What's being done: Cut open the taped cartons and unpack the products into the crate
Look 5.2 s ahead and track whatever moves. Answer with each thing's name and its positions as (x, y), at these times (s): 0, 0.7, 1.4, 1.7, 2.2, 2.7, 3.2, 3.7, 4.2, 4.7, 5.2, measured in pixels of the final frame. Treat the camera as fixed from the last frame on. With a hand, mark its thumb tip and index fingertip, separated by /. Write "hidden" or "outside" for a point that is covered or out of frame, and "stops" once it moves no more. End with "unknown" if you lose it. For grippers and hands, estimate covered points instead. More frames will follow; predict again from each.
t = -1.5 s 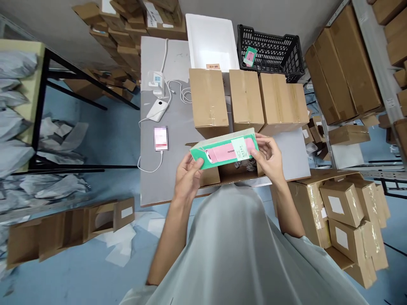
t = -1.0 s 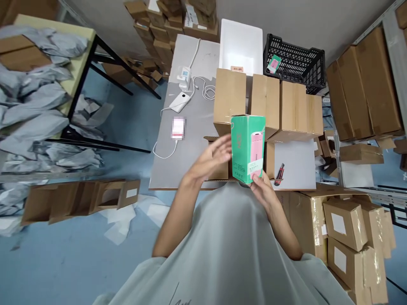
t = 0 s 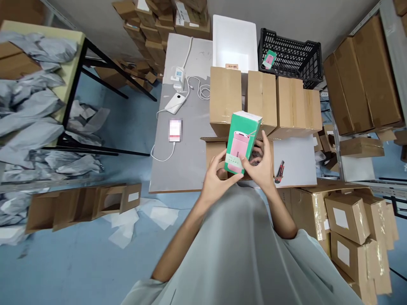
green and pink product box: (242, 142) (240, 145) (239, 144) (244, 149) (239, 148) (246, 151) (241, 159) (239, 166) (259, 137) (253, 145) (256, 164)
left hand: (241, 173)/(228, 150) (242, 172)/(225, 156) (238, 170)/(225, 156) (235, 173)/(227, 158) (238, 173)/(226, 159) (232, 170)/(224, 160) (214, 148)/(224, 152) (215, 142)/(226, 148) (235, 149)/(233, 140) (252, 170)/(239, 158) (227, 200)/(229, 177)
right hand: (237, 157)/(260, 129) (237, 156)/(258, 130) (238, 155)/(258, 126) (246, 153)/(259, 126) (244, 155)/(256, 128) (248, 154)/(266, 127) (240, 177)/(244, 162) (239, 187)/(246, 173) (279, 135)/(277, 134) (272, 135)/(259, 136) (262, 142)/(251, 145)

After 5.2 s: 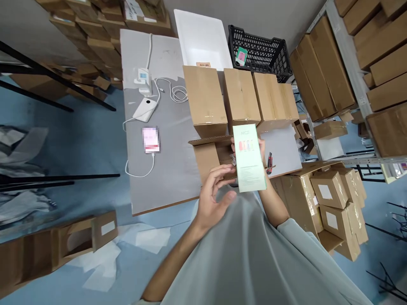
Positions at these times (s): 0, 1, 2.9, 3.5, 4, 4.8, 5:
green and pink product box: (249, 158) (231, 148) (255, 68) stops
open carton with crumpled paper: (223, 161) (223, 161) (223, 161) (229, 159) (166, 207) outside outside
left hand: (235, 192)/(231, 172) (220, 155)/(226, 153) (218, 75)/(209, 76) (197, 170)/(197, 167) (77, 299)/(78, 274) outside outside
right hand: (254, 134)/(243, 140) (248, 129)/(247, 124) (263, 71)/(261, 71) (263, 159)/(257, 161) (200, 206)/(205, 188) outside outside

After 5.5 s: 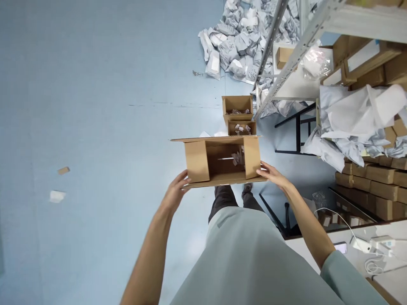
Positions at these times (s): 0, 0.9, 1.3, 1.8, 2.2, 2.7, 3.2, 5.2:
open carton with crumpled paper: (223, 161) (207, 116) stops
left hand: (192, 178)/(192, 170) (180, 114)/(177, 112) (196, 135)/(194, 138) (249, 264)/(249, 241) outside outside outside unknown
right hand: (255, 171)/(254, 161) (211, 114)/(213, 114) (209, 130)/(213, 138) outside/(246, 301) outside outside outside outside

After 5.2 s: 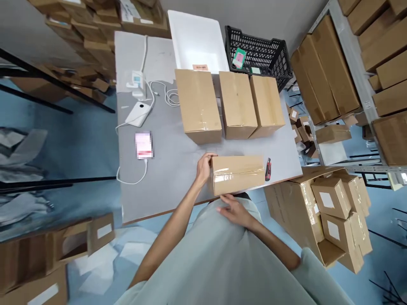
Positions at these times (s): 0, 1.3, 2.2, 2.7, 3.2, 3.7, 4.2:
taped carton with white label: (237, 174) (230, 172) stops
right hand: (217, 208)/(216, 195) (253, 173)/(250, 170) (256, 181)/(254, 179) (255, 169)/(252, 167) (249, 185)/(247, 179) (254, 174)/(252, 172) (254, 181)/(249, 177)

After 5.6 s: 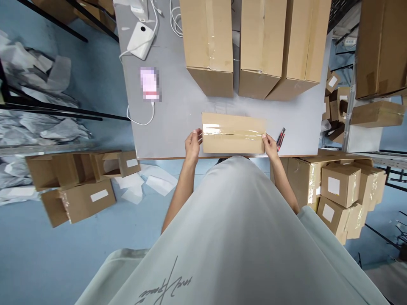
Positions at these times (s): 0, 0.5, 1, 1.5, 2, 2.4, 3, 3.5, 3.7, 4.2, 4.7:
taped carton with white label: (234, 134) (250, 132) (240, 128) (234, 128) (218, 136) (231, 128) (234, 125) (235, 129) (232, 130) (231, 132) (232, 128)
left hand: (196, 128)/(202, 130) (224, 128)/(228, 134) (221, 128)/(217, 126) (212, 124)/(213, 124) (184, 126)/(183, 115) (204, 124)/(205, 120) (194, 134)/(208, 137) (204, 129)/(204, 126) (203, 131)/(202, 130) (195, 135)/(206, 138) (205, 133)/(202, 130)
right hand: (262, 135)/(257, 134) (268, 139)/(270, 127) unknown

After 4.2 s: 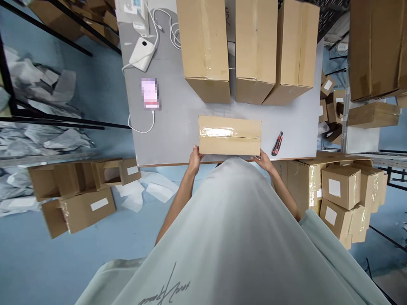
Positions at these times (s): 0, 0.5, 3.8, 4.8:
taped carton with white label: (230, 136) (230, 133) (219, 138) (223, 140)
left hand: (194, 141)/(205, 143) (204, 139)/(201, 136) (191, 141)/(191, 127) (183, 82)/(177, 78)
right hand: (248, 158)/(251, 146) (260, 138)/(259, 136) (250, 131)/(246, 132) unknown

